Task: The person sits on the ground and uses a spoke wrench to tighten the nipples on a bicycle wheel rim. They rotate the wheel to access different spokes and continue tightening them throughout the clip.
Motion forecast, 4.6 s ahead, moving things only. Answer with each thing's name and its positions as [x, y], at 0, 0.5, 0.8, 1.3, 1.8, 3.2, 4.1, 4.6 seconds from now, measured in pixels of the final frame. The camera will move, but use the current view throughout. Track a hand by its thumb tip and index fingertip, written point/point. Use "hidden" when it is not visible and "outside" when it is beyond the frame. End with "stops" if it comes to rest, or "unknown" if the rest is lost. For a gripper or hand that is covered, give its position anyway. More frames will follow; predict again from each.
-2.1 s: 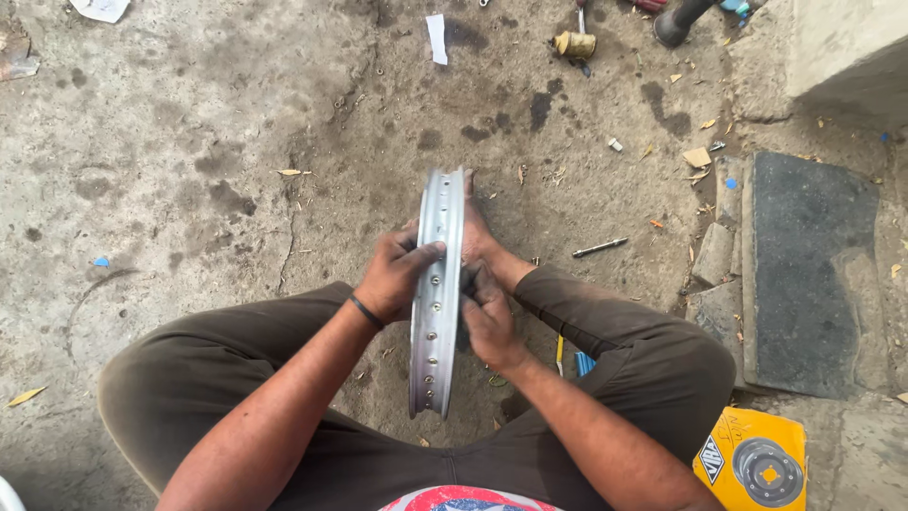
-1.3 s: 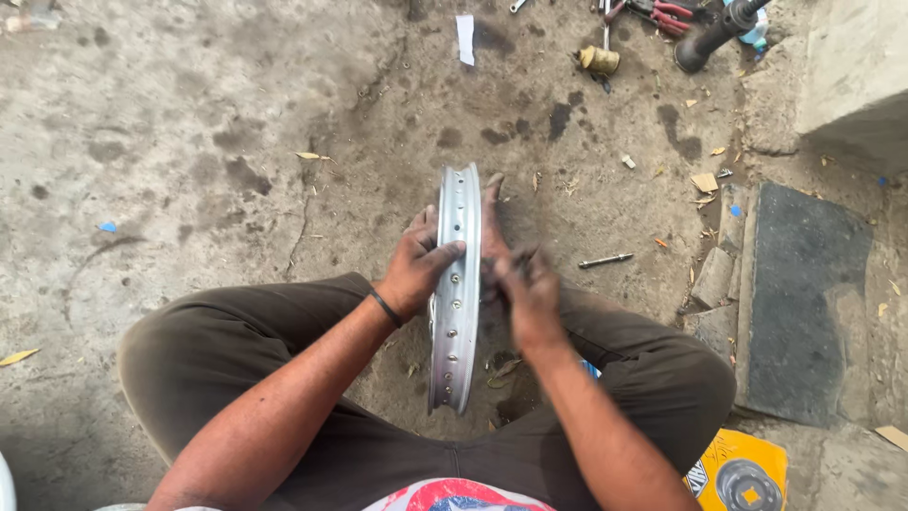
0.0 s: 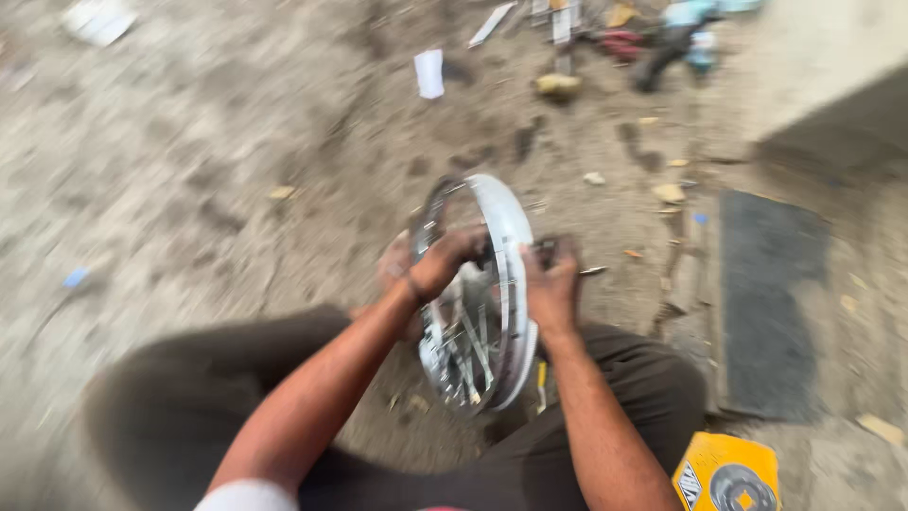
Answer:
left hand: [489, 238]/[498, 252] [501, 239]/[495, 218] [496, 253]/[497, 245] [484, 264]/[486, 255] [485, 253]/[482, 238] [490, 259]/[488, 247] [489, 259]/[485, 248] [486, 250]/[484, 239]
right hand: [522, 252]/[535, 251] [513, 245]/[527, 244] [510, 253]/[525, 252] [506, 258]/[518, 257] [495, 255]/[496, 243] stops

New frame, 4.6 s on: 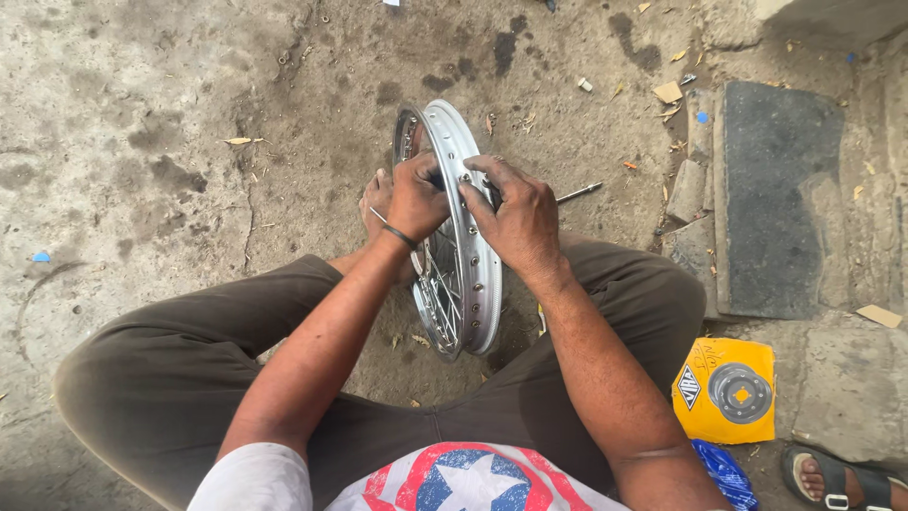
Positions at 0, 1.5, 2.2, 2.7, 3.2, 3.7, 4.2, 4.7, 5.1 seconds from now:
silver spoked wheel rim: [448, 229] [458, 228] [469, 245] [455, 215] [434, 240] [433, 238] [430, 241] stops
small metal spoke wrench: hidden hidden [508, 235] [511, 205] [487, 207] [488, 210] [488, 214] [488, 217] hidden
left hand: [463, 180]/[458, 167] [465, 221]/[478, 217] [460, 218]/[469, 217] [443, 223]/[456, 217] [447, 236]/[436, 227] [448, 237]/[445, 253] [448, 233]/[450, 248] [449, 231]/[446, 237] [458, 243]/[412, 183]
right hand: [465, 189]/[471, 165] [498, 258]/[497, 240] [505, 252]/[510, 241] [498, 211]/[511, 208] [476, 205]/[460, 205] [490, 232]/[473, 234] [477, 240]/[477, 237] [488, 223]/[470, 211] [466, 212]/[441, 208]

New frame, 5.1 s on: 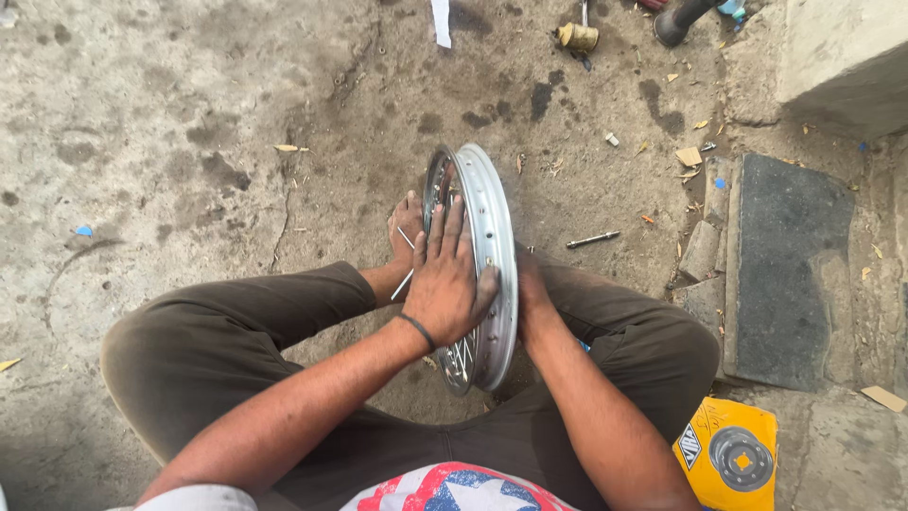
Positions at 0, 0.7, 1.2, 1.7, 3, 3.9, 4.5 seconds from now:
left hand: [496, 267]/[462, 207] [464, 298]/[472, 289] [513, 268]/[503, 253] [488, 242]/[474, 245] [501, 258]/[471, 201] [489, 257]/[466, 201] [480, 301]/[478, 302]
right hand: [504, 240]/[479, 234] [504, 229]/[483, 237] [538, 241]/[528, 241] [493, 252]/[480, 243] [513, 224]/[484, 216] [508, 234]/[485, 227] [491, 235]/[470, 241]

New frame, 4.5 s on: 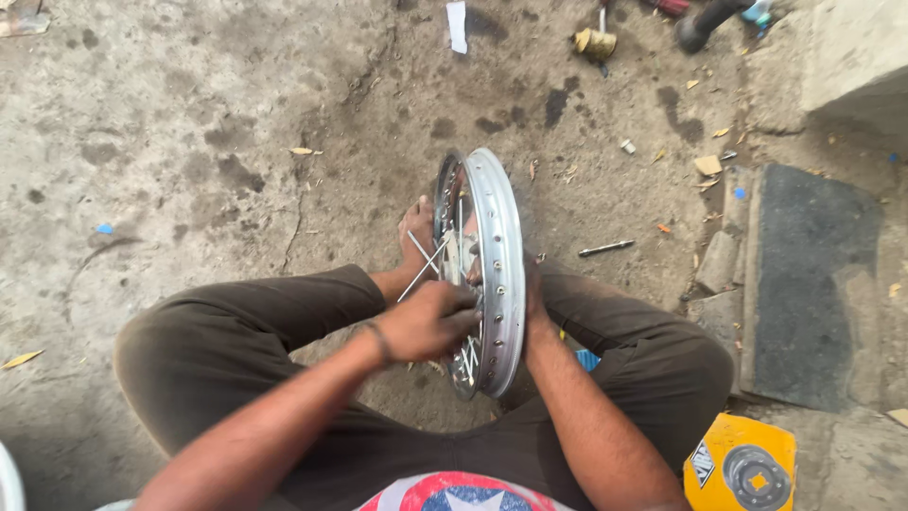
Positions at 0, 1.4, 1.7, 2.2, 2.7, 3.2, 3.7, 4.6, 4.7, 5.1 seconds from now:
left hand: [484, 312]/[483, 313] [478, 275]/[491, 270] [475, 274]/[489, 271] [478, 271]/[487, 251] [483, 283]/[500, 265] [473, 280]/[487, 272] [484, 276]/[499, 263] [478, 270]/[479, 219] [462, 273]/[455, 245] [490, 301]/[496, 300]
right hand: [498, 244]/[478, 249] [527, 248]/[516, 259] [529, 249]/[515, 260] [503, 273]/[495, 253] [525, 277]/[527, 267] [525, 273]/[518, 267] [518, 277]/[498, 247] [519, 232]/[486, 235] [506, 237]/[481, 237] [513, 238]/[492, 250]

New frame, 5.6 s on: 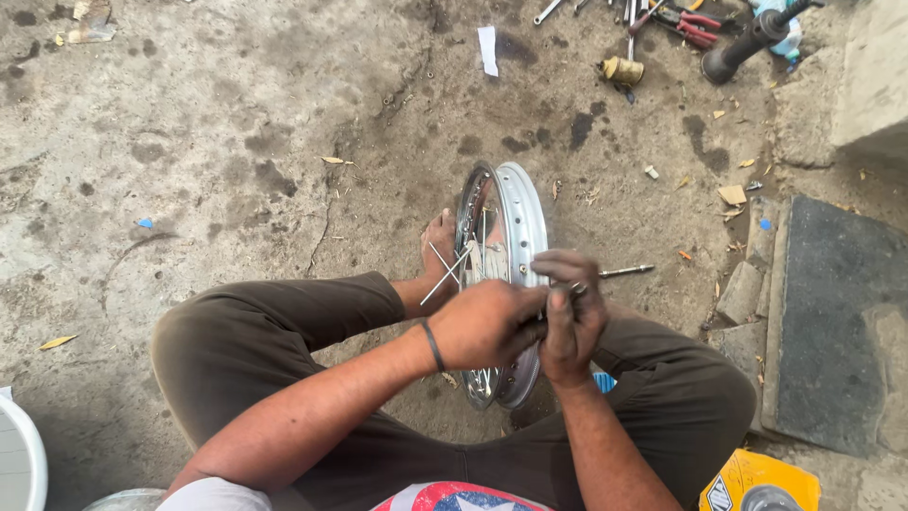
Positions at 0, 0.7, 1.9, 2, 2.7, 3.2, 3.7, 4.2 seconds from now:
small metal spoke wrench: [570, 292] [565, 267] [551, 275] stops
left hand: [542, 331]/[544, 311] [504, 287]/[516, 283] [516, 294]/[530, 267] [515, 289]/[525, 272] [511, 285]/[518, 262] [519, 294]/[529, 258] [510, 284]/[519, 260] [513, 286]/[526, 276]
right hand: [559, 299]/[541, 279] [547, 263]/[549, 268] [531, 272]/[535, 265] stops

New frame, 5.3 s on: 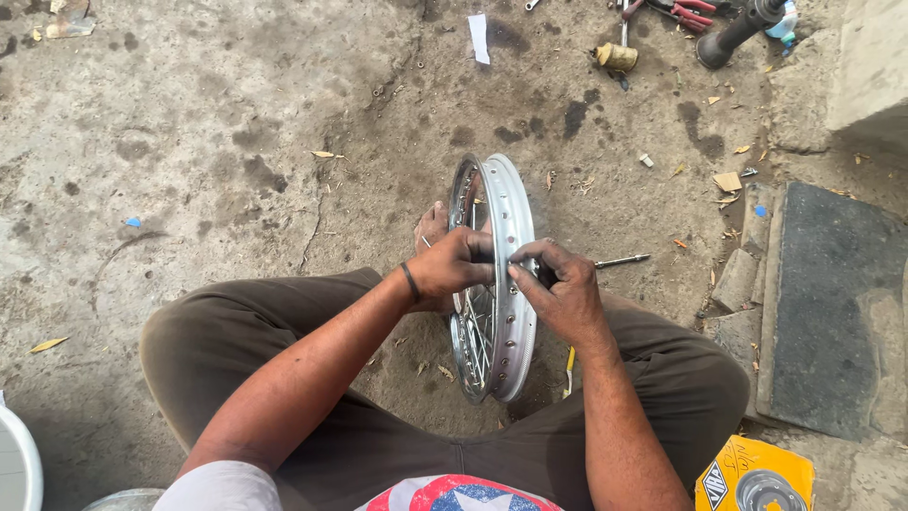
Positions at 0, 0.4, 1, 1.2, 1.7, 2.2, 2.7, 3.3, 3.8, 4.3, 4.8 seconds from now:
left hand: [507, 281]/[519, 271] [507, 274]/[516, 256] [505, 277]/[514, 262] [504, 280]/[520, 268] [504, 281]/[519, 264] [505, 273]/[517, 252] [509, 279]/[524, 264] [506, 280]/[521, 264] [503, 279]/[518, 259] [502, 277]/[516, 256] [485, 292]/[495, 272]
right hand: [513, 271]/[518, 258] [514, 275]/[522, 256] [516, 270]/[519, 254] [516, 269]/[523, 255] [515, 272]/[516, 259] [517, 272]/[516, 255] [513, 273]/[517, 255] [513, 275]/[517, 252] [511, 277]/[515, 254] [513, 273]/[516, 251] [536, 289]/[537, 280]

